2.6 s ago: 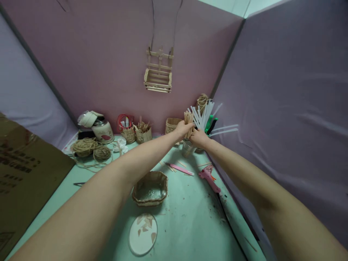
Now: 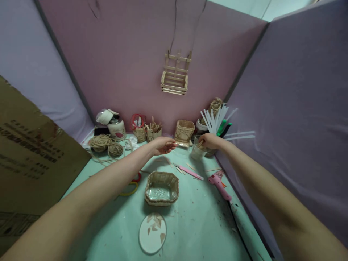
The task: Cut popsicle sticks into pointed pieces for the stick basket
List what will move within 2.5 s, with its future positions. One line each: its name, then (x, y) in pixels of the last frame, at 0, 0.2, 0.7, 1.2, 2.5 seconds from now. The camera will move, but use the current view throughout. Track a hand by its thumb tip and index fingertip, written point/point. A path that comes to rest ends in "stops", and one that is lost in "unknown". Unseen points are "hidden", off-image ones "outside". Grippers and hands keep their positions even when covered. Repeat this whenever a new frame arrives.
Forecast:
small woven basket: (184, 130) (184, 130) (184, 130) (184, 130) (177, 135)
left hand: (176, 142)/(175, 142) (171, 147)/(169, 148) (163, 154)/(163, 155) (166, 149)/(167, 150) (174, 146)/(170, 127)

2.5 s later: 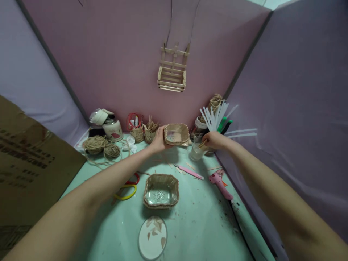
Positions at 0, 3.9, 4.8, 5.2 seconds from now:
small woven basket: (177, 135) (176, 148) (166, 148) (150, 155)
bunch of popsicle sticks: (203, 144) (182, 149) (173, 149) (159, 151)
left hand: (174, 146)/(169, 126) (175, 159)/(171, 139) (163, 160)/(160, 137) (150, 167)/(147, 143)
right hand: (202, 143)/(202, 141) (180, 148)/(180, 147) (204, 152)/(200, 150) (194, 172)/(192, 177)

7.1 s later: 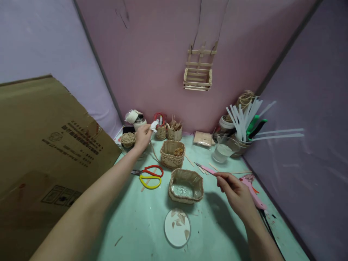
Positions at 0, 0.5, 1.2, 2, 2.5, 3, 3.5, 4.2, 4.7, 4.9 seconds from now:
crumpled white tissue: (154, 125) (190, 136) (203, 157) (215, 195) (213, 193) (212, 190) (212, 191) stops
single popsicle stick: hidden hidden hidden hidden hidden (172, 147) (174, 140) (172, 138) (168, 132) (168, 128)
left hand: (152, 128)/(154, 126) (185, 133)/(186, 132) (172, 147)/(179, 144) (170, 138)/(166, 142) (165, 142)/(166, 141) (171, 145)/(169, 146) (172, 139)/(170, 141) (169, 136)/(169, 137) (165, 132)/(165, 132) (157, 125)/(156, 126)
right hand: (218, 178)/(214, 176) (187, 137)/(186, 132) (206, 154)/(205, 154) (219, 188)/(217, 194) (224, 192)/(215, 186) (217, 191)/(218, 186) (218, 192)/(217, 187) (218, 194)/(217, 190) (220, 192)/(225, 181) (226, 189)/(228, 181)

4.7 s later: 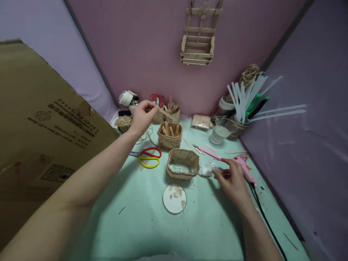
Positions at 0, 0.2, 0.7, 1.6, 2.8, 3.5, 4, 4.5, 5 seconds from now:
red and yellow scissors: (144, 156) (144, 156) (144, 156) (141, 153) (236, 170) (230, 172) (230, 172) (223, 173) (221, 173)
single popsicle stick: (164, 112) (164, 107) (118, 139) (114, 175) (157, 168) stops
left hand: (161, 111)/(161, 112) (152, 103)/(151, 105) (101, 132)/(99, 133) (103, 165)/(103, 165) (155, 143)/(155, 141) (164, 126)/(171, 128) (166, 123)/(169, 124) (170, 120)/(167, 120) (160, 122)/(169, 120)
right hand: (215, 168)/(220, 159) (221, 165)/(223, 158) (142, 182)/(141, 181) (144, 164)/(146, 157) (232, 174)/(222, 173) (224, 178)/(219, 175) (224, 177)/(220, 174) (217, 177)/(215, 174) (214, 178)/(213, 174)

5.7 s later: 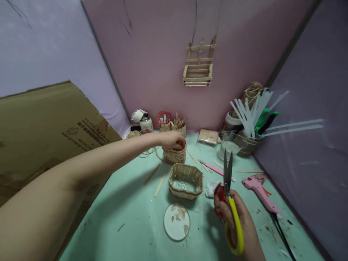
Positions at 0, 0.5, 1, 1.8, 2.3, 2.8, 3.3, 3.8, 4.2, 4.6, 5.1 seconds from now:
bunch of popsicle sticks: (179, 146) (179, 145) (175, 143) (172, 144) (172, 143) (173, 143) (173, 142) (173, 142) (172, 143) (173, 143) (175, 145)
left hand: (179, 147)/(184, 148) (177, 148)/(181, 148) (169, 132)/(175, 131) (173, 131)/(172, 132) (169, 135)/(169, 136) (169, 135)/(170, 135) (171, 132)/(170, 131) (170, 131)/(170, 131) (170, 128)/(170, 129) (171, 133)/(171, 133) (176, 138)/(173, 141)
right hand: (218, 198)/(219, 195) (215, 198)/(216, 195) (214, 198)/(216, 195) (213, 198)/(214, 196) (213, 197)/(215, 195) (213, 197)/(214, 195) (213, 195)/(215, 193) (212, 191)/(215, 191) (212, 192)/(215, 192) stops

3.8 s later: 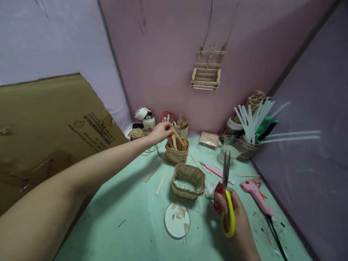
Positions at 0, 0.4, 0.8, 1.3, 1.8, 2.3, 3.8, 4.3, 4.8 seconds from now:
left hand: (174, 131)/(174, 131) (175, 128)/(176, 129) (176, 133)/(176, 133) (181, 138)/(177, 141) (183, 148)/(184, 146) (177, 130)/(181, 130) (167, 138)/(170, 139) (174, 129)/(176, 126) (176, 129)/(179, 128)

